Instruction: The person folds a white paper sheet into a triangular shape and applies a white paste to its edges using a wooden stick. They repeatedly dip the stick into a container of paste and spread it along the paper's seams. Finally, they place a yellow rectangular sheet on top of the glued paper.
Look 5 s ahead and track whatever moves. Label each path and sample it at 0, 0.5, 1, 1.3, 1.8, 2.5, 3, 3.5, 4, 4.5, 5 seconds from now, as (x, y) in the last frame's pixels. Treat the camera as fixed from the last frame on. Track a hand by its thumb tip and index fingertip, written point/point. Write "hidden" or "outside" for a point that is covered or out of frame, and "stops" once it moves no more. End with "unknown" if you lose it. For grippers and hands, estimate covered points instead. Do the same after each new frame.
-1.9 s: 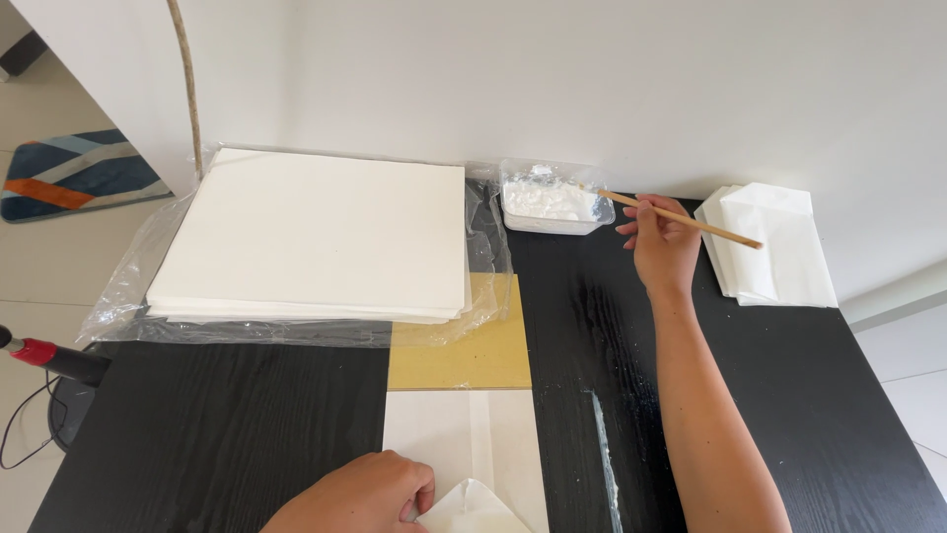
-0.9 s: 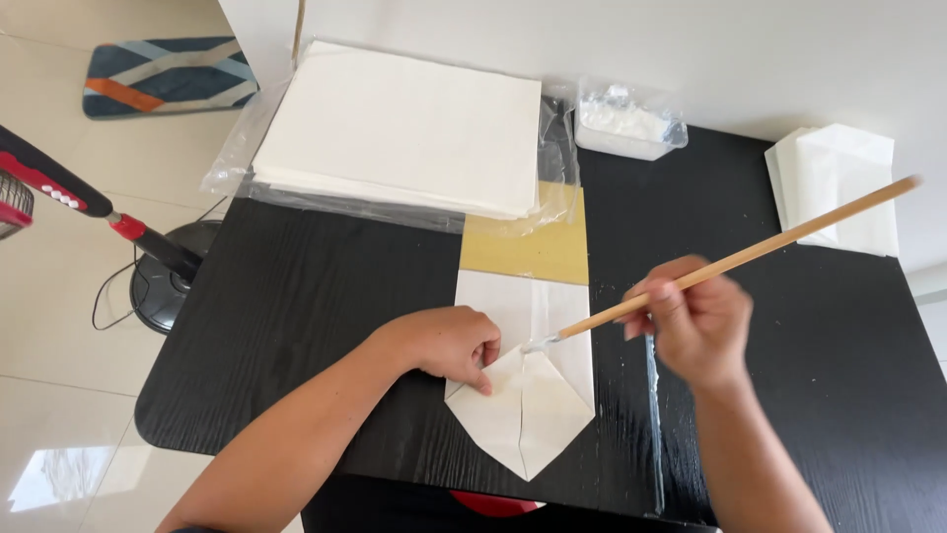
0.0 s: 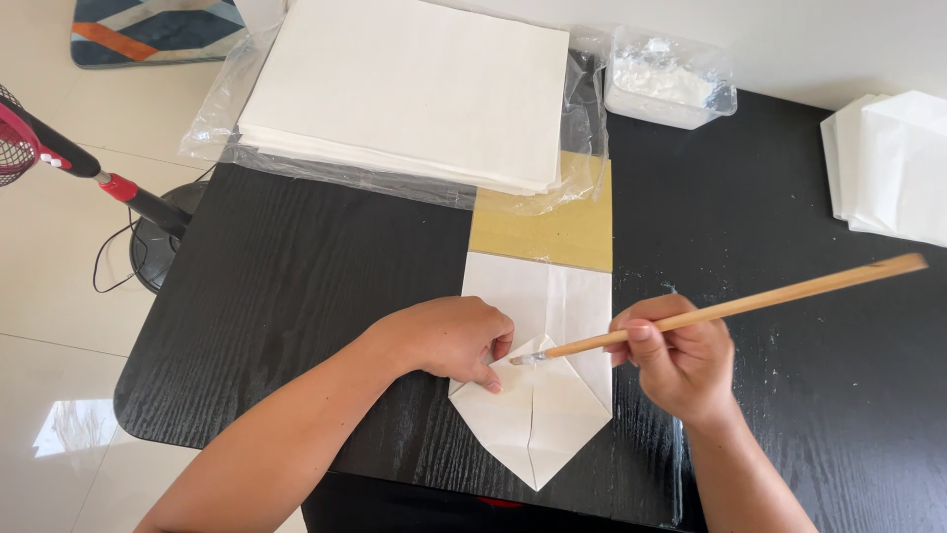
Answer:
wooden paste brush: (718, 311) (715, 306) (717, 316) (753, 317) (755, 316) (700, 320) (729, 345) (690, 352) (703, 353) (696, 355) (691, 352)
right hand: (626, 313)/(614, 330) (630, 311)/(618, 326) (628, 318)/(615, 331) (658, 316)/(639, 328) (661, 317)/(639, 330) (627, 320)/(614, 334) (629, 333)/(613, 343) (608, 348)/(596, 353) (613, 348)/(598, 351) (610, 359)/(604, 357) (612, 353)/(607, 355)

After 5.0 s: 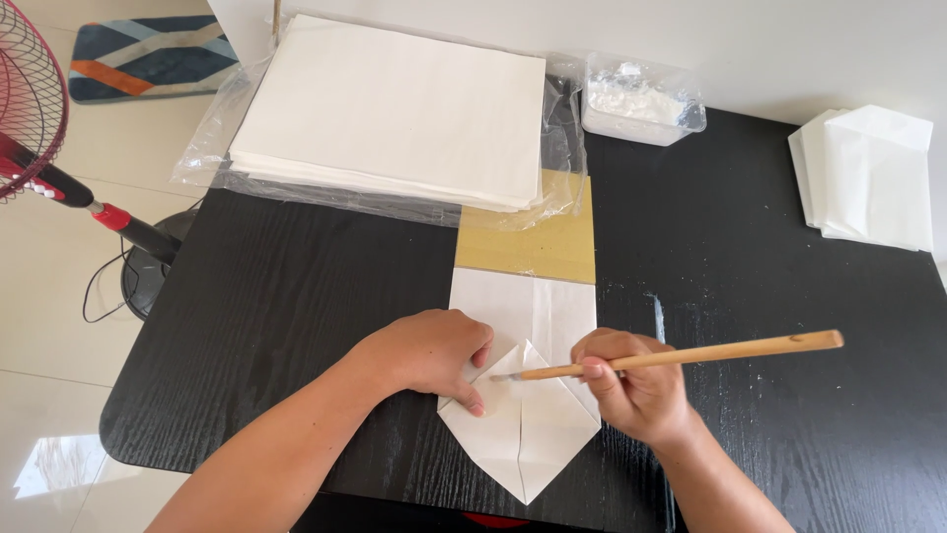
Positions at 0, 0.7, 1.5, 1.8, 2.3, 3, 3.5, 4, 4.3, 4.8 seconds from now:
wooden paste brush: (669, 357) (676, 366) (682, 379) (712, 385) (695, 367) (721, 368) (680, 360) (739, 356) stops
right hand: (594, 360)/(590, 363) (594, 367)/(593, 367) (592, 380)/(587, 375) (613, 380)/(606, 375) (603, 371)/(596, 368) (621, 367)/(611, 364) (604, 365)/(598, 360) (646, 348)/(632, 349) (642, 349)/(631, 346) (652, 344)/(644, 349)

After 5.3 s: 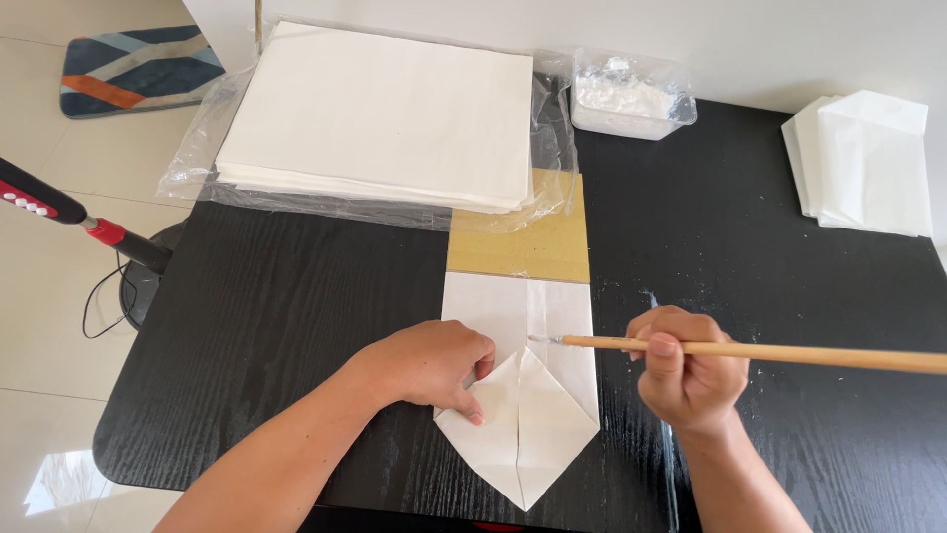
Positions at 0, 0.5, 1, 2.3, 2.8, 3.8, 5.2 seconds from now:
wooden paste brush: (743, 351) (750, 336) (725, 312) (743, 128) (708, 134) (707, 144) (707, 144)
folded white paper bag: (518, 382) (517, 380) (518, 381) (520, 353) (517, 354) (510, 388) (510, 429)
left hand: (476, 425)/(474, 383) (476, 425)/(473, 383) (477, 423)/(473, 382) (476, 414)/(506, 387) (471, 419)/(503, 394) (456, 405)/(472, 409) outside/(514, 471)
right hand: (660, 329)/(639, 341) (662, 331)/(641, 345) (636, 327)/(622, 341) (710, 113)/(713, 105) (677, 125)/(685, 119) (547, 437)/(531, 411) outside/(510, 474)

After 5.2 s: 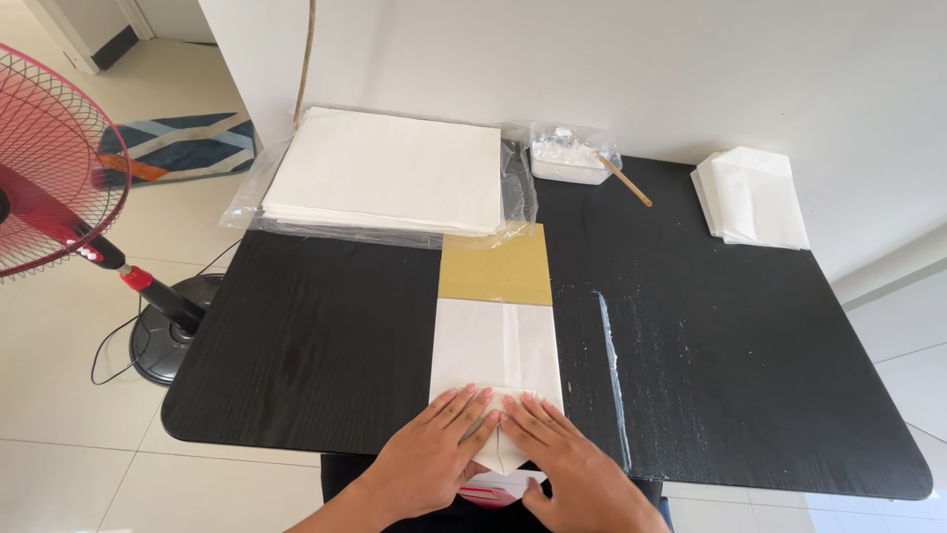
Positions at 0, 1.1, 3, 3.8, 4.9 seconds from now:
wooden paste brush: (621, 176) (621, 176) (661, 133) (651, 352) (660, 378)
folded white paper bag: (496, 381) (500, 373) hidden (501, 359) (503, 365)
left hand: (488, 466)/(500, 414) (507, 409)/(501, 379) unknown
right hand: (520, 477)/(497, 413) (605, 244)/(630, 235) (677, 129)/(658, 136) (635, 362)/(618, 373) (623, 399)/(597, 412)

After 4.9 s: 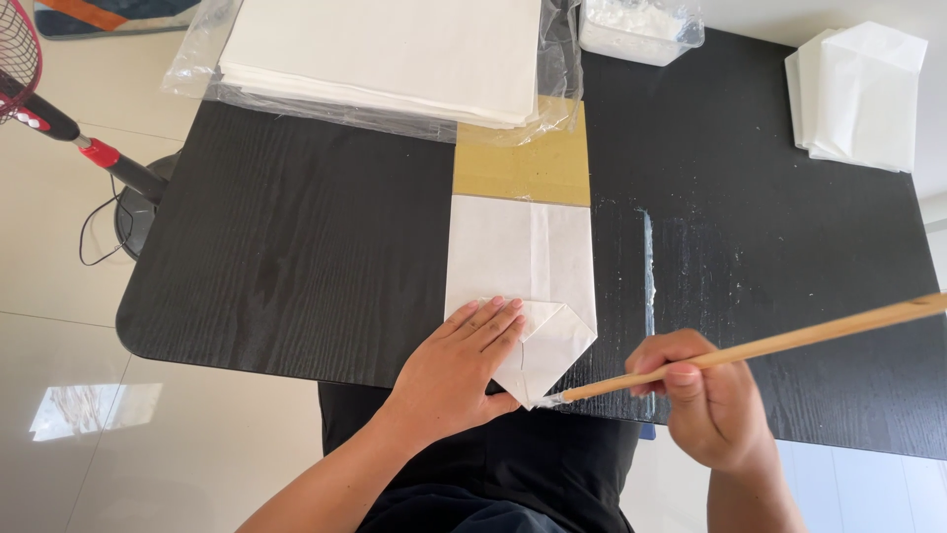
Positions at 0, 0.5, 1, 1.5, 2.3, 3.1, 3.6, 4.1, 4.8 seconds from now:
wooden paste brush: (743, 352) (726, 354) (759, 381) (753, 398) (761, 378) (701, 332) (757, 347) (677, 326) (760, 351)
left hand: (523, 397)/(523, 318) (523, 398)/(523, 317) (523, 397)/(524, 318) (522, 396)/(523, 316) (524, 401)/(523, 317) (508, 393)/(505, 314) stops
right hand: (681, 367)/(639, 372) (651, 368)/(620, 372) (691, 385)/(653, 379) (680, 409)/(642, 405) (722, 387)/(701, 385) (657, 338)/(624, 345) (711, 349)/(673, 354) (632, 334)/(601, 340) (715, 353)/(680, 358)

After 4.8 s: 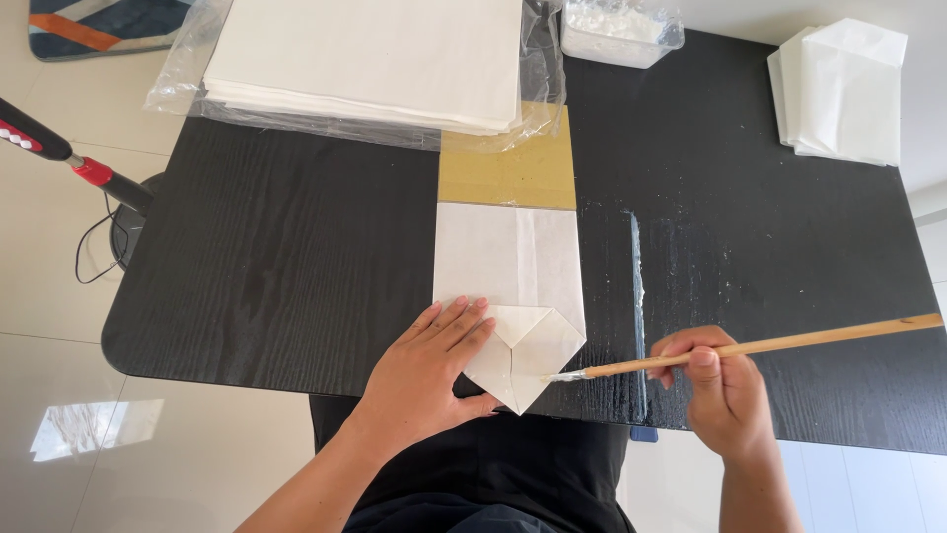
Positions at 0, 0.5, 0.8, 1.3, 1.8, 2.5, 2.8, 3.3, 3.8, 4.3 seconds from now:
wooden paste brush: (743, 348) (670, 335) (682, 341) (731, 356) (716, 342) (730, 349) (680, 352) (692, 357) (701, 362) (717, 368)
left hand: (497, 401)/(491, 320) (506, 405)/(491, 320) (504, 408)/(491, 320) (505, 409)/(490, 320) (510, 414)/(491, 319) (524, 423)/(488, 318) stops
right hand: (700, 352)/(667, 358) (631, 339)/(608, 348) (635, 336)/(617, 356) (686, 350)/(660, 363) (667, 334)/(644, 360) (674, 342)/(652, 365) (636, 345)/(611, 369) (638, 356)/(617, 380) (644, 359)/(624, 386) (669, 365)/(647, 384)

